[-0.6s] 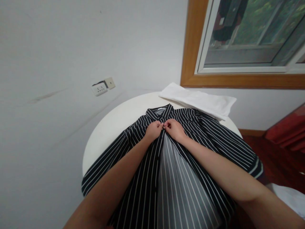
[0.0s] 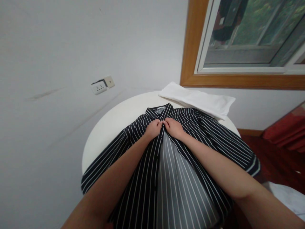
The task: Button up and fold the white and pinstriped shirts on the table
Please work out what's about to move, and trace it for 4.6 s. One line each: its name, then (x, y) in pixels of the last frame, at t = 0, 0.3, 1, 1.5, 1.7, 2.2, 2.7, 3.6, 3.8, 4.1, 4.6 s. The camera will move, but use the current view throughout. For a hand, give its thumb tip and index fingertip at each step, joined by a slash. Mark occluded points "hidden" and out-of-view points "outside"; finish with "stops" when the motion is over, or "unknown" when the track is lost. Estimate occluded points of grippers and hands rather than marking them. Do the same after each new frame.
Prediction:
black pinstriped shirt: (168, 165) (168, 166) (168, 164) (166, 156) (166, 153) stops
left hand: (162, 121)/(160, 127) (163, 124)/(162, 127) (159, 125)/(159, 121) (156, 116)/(156, 113) (156, 114)/(156, 111) (157, 116)/(159, 118) (159, 124)/(158, 123) (164, 121)/(162, 125) (165, 124)/(163, 127) (163, 122)/(163, 125) (162, 123)/(163, 125)
right hand: (164, 122)/(165, 125) (165, 120)/(168, 127) (171, 124)/(170, 120) (169, 116)/(168, 114) (169, 114)/(167, 112) (165, 118)/(165, 120) (168, 126)/(167, 124) (167, 121)/(166, 123) (168, 121)/(167, 123) (166, 123)/(165, 125) (165, 124)/(165, 125)

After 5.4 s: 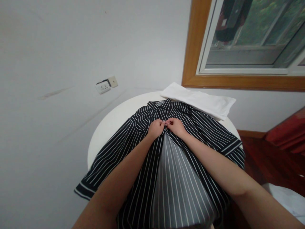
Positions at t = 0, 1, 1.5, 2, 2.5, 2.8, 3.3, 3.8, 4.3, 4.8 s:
black pinstriped shirt: (168, 151) (168, 151) (168, 151) (168, 151) (165, 146) stops
left hand: (164, 121)/(164, 125) (163, 121)/(164, 124) (164, 123)/(164, 124) (160, 123)/(158, 121) (159, 117)/(158, 116) (157, 119)/(156, 119) (155, 124)/(156, 120) (161, 127)/(160, 126) (161, 126)/(160, 127) (166, 125)/(165, 128)
right hand: (166, 124)/(165, 125) (166, 120)/(166, 123) (167, 120)/(167, 125) (170, 121)/(170, 123) (170, 121)/(169, 117) (169, 118)/(168, 114) (172, 116)/(168, 114) (168, 130)/(168, 125) (173, 124)/(170, 125) (170, 124)/(168, 126)

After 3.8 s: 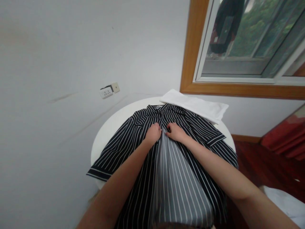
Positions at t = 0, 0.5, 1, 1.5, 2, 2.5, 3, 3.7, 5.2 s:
right hand: (168, 133)/(167, 128) (172, 127)/(169, 128) (169, 127)/(167, 129) (168, 129)/(166, 129) (168, 129)/(166, 129) (167, 129)/(166, 128) (166, 130)/(166, 128) (166, 128)/(165, 129) (172, 135)/(168, 132)

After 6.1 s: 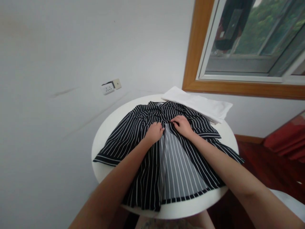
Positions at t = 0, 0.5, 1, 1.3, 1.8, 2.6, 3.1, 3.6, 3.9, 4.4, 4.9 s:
left hand: (163, 128)/(161, 129) (164, 130)/(161, 131) (164, 131)/(161, 131) (165, 122)/(163, 126) (167, 128)/(167, 130) (165, 129)/(166, 131) (164, 128)/(164, 132) (165, 126)/(166, 129) (164, 126)/(165, 129) (165, 129)/(166, 130) (164, 125)/(164, 126)
right hand: (175, 122)/(170, 122) (171, 130)/(172, 129) (175, 129)/(173, 129) (175, 128)/(173, 127) (172, 126)/(170, 127) (169, 129)/(168, 130) (168, 129)/(167, 129) (170, 128)/(167, 128) (168, 129)/(167, 128) (169, 125)/(169, 129) (172, 134)/(171, 129)

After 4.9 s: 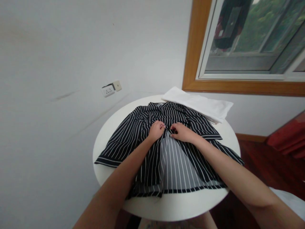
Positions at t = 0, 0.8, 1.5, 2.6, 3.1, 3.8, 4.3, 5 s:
left hand: (164, 126)/(164, 127) (161, 130)/(162, 133) (163, 136)/(161, 135) (164, 137)/(161, 136) (165, 137)/(161, 136) (164, 136)/(161, 137) (168, 130)/(166, 133) (167, 131)/(166, 133)
right hand: (172, 136)/(171, 130) (174, 127)/(177, 132) (173, 132)/(173, 131) (179, 127)/(177, 129) (174, 124)/(175, 125) (168, 132)/(169, 134) (170, 128)/(170, 131) (169, 131)/(168, 132)

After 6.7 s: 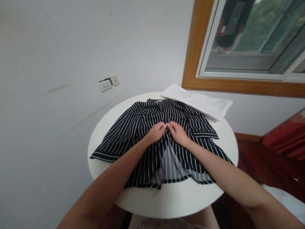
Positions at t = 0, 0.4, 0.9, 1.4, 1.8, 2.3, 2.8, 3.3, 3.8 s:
left hand: (166, 126)/(166, 131) (160, 120)/(159, 126) (159, 122)/(158, 125) (164, 136)/(163, 137) (159, 135)/(159, 133) (157, 139)/(157, 137) (160, 140)/(157, 139) (166, 134)/(161, 136) (169, 134)/(164, 139)
right hand: (168, 125)/(168, 131) (169, 129)/(170, 133) (170, 136)/(169, 138) (178, 129)/(176, 131) (179, 127)/(173, 129) (171, 134)/(172, 130) (173, 132)/(172, 133) (174, 128)/(172, 129) (170, 134)/(168, 135)

